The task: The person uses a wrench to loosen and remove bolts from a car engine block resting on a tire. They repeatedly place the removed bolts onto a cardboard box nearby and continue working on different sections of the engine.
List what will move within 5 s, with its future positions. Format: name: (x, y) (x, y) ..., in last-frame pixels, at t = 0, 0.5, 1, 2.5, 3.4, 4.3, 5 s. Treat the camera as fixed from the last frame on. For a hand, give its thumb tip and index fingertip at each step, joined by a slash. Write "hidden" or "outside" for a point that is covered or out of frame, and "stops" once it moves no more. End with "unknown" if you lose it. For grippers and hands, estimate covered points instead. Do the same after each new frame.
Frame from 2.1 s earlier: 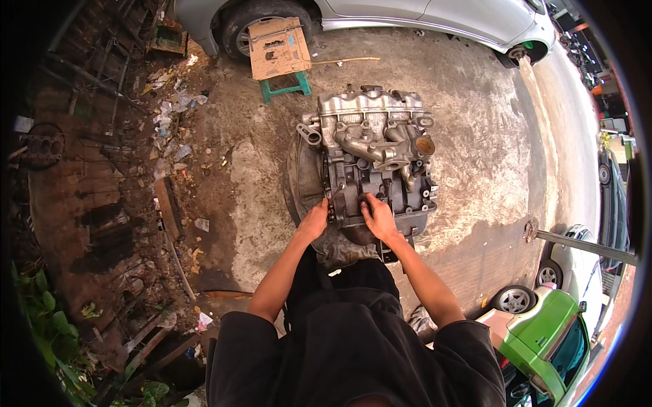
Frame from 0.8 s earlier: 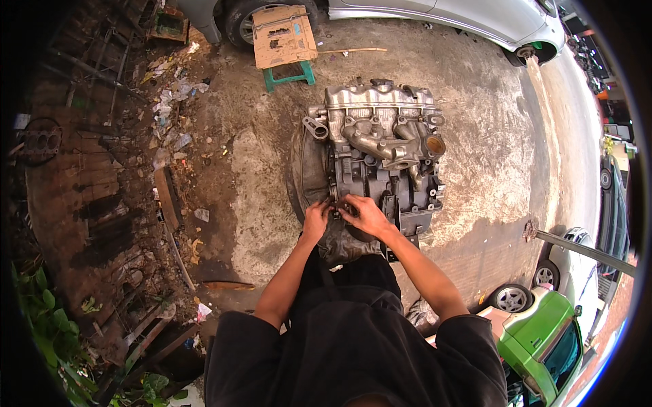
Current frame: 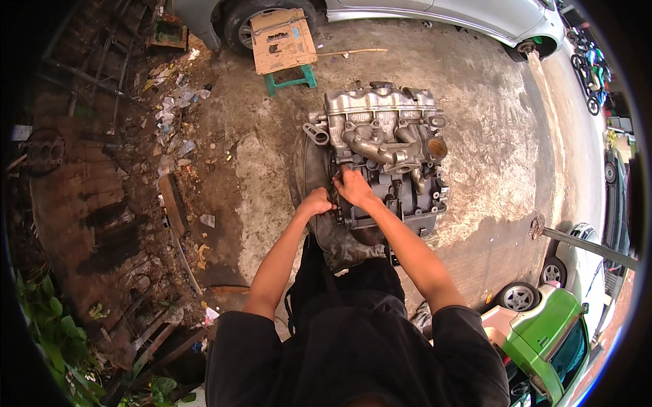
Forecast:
right hand: (336, 179)/(343, 172) (339, 222)/(335, 209) (334, 192)/(335, 179) (338, 208)/(339, 196) (335, 209)/(335, 198) (346, 184)/(347, 172) (343, 227)/(337, 211)

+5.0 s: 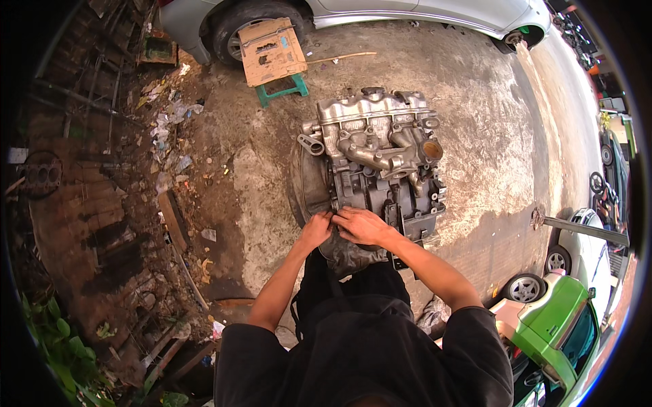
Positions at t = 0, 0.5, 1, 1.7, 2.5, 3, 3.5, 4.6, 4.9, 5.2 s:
right hand: (343, 235)/(337, 220) (341, 213)/(338, 191) (345, 217)/(344, 199) (342, 225)/(338, 209) (343, 230)/(342, 212) (342, 198)/(343, 193) (343, 226)/(344, 216) (343, 198)/(344, 195) (346, 224)/(349, 214) (341, 210)/(343, 201)

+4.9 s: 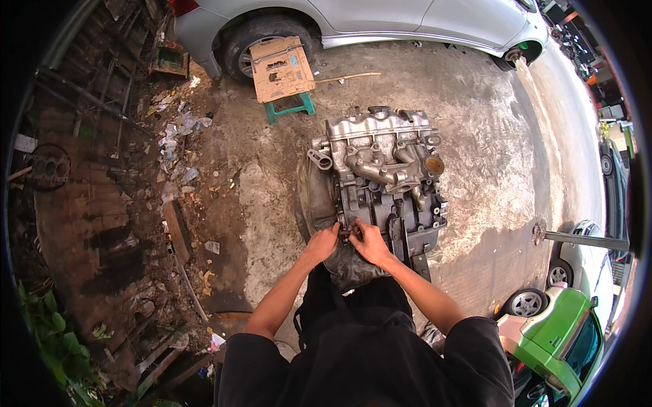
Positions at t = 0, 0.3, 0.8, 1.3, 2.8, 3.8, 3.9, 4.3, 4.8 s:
right hand: (352, 237)/(355, 228) (347, 223)/(349, 215) (351, 235)/(354, 226) (349, 218)/(353, 211) (347, 229)/(351, 219) (344, 227)/(347, 218) (346, 229)/(349, 221) (345, 225)/(349, 217) (351, 234)/(356, 226)

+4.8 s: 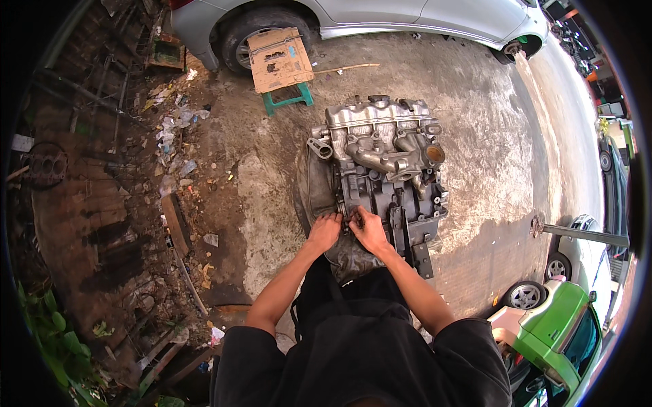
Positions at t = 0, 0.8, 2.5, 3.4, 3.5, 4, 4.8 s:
silver combination wrench: (343, 221) (346, 219) (314, 257) (248, 215) (248, 210) (245, 127) (274, 62)
small dark bolts: hidden hidden (290, 281) (201, 251) (200, 247) (182, 154) (226, 61)
left hand: (337, 227)/(338, 217) (339, 226)/(338, 216) (293, 275)/(291, 272) (212, 248)/(211, 249) (210, 243)/(209, 244) (193, 153)/(190, 155) (233, 63)/(231, 64)
right hand: (352, 224)/(357, 215) (355, 218)/(358, 210) (327, 267)/(323, 261) (253, 235)/(252, 231) (253, 229)/(252, 226) (245, 141)/(246, 140) (271, 69)/(270, 71)

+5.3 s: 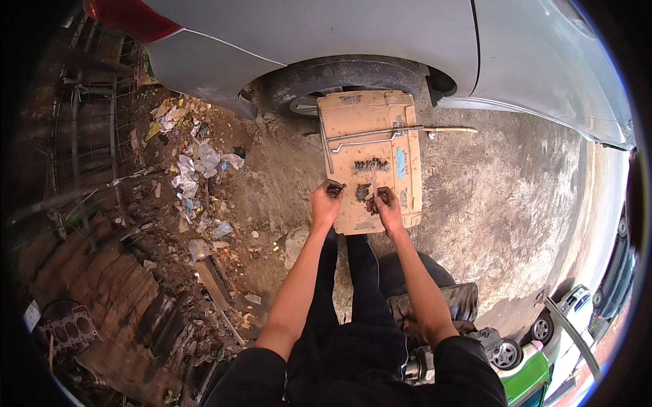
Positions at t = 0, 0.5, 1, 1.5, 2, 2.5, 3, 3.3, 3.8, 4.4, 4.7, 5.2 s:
silver combination wrench: (375, 187) (401, 185) (410, 197) (411, 205) (373, 287) (317, 358) (326, 388) (330, 397) (342, 400) (366, 388) (374, 384) (389, 374)
small dark bolts: (335, 189) (383, 182) (403, 178) (411, 179) hidden hidden hidden hidden hidden hidden hidden hidden
left hand: (342, 191)/(338, 187) (383, 184)/(384, 179) (392, 181)/(403, 176) (391, 198)/(401, 189) (360, 289)/(365, 278) (307, 359)/(309, 353) (327, 387)/(329, 381) (330, 396)/(336, 393) (344, 400)/(347, 397) (388, 369)/(387, 368) (392, 366)/(392, 365) (393, 367)/(391, 364)
right hand: (375, 198)/(374, 194) (397, 199)/(396, 196) (405, 212)/(405, 207) (407, 221)/(407, 216) (370, 303)/(371, 297) (324, 364)/(325, 358) (376, 383)/(376, 379) (411, 391)/(410, 388) (412, 399)/(412, 397) (425, 383)/(430, 378) stops

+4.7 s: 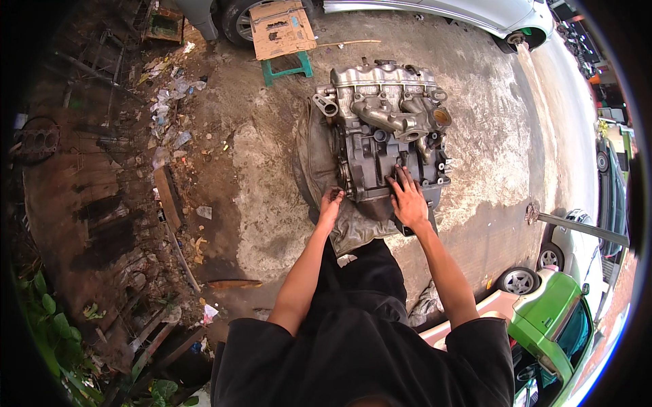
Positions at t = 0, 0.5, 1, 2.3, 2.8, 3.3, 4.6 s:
silver combination wrench: (323, 220) (344, 213) (349, 207) hidden (350, 221) (346, 217) (338, 215)
left hand: (341, 190)/(341, 191) (343, 192)/(341, 193) (352, 212)/(339, 195) (357, 208)/(348, 195) (354, 196)/(356, 198) (353, 183)/(351, 207) (336, 191)/(347, 205)

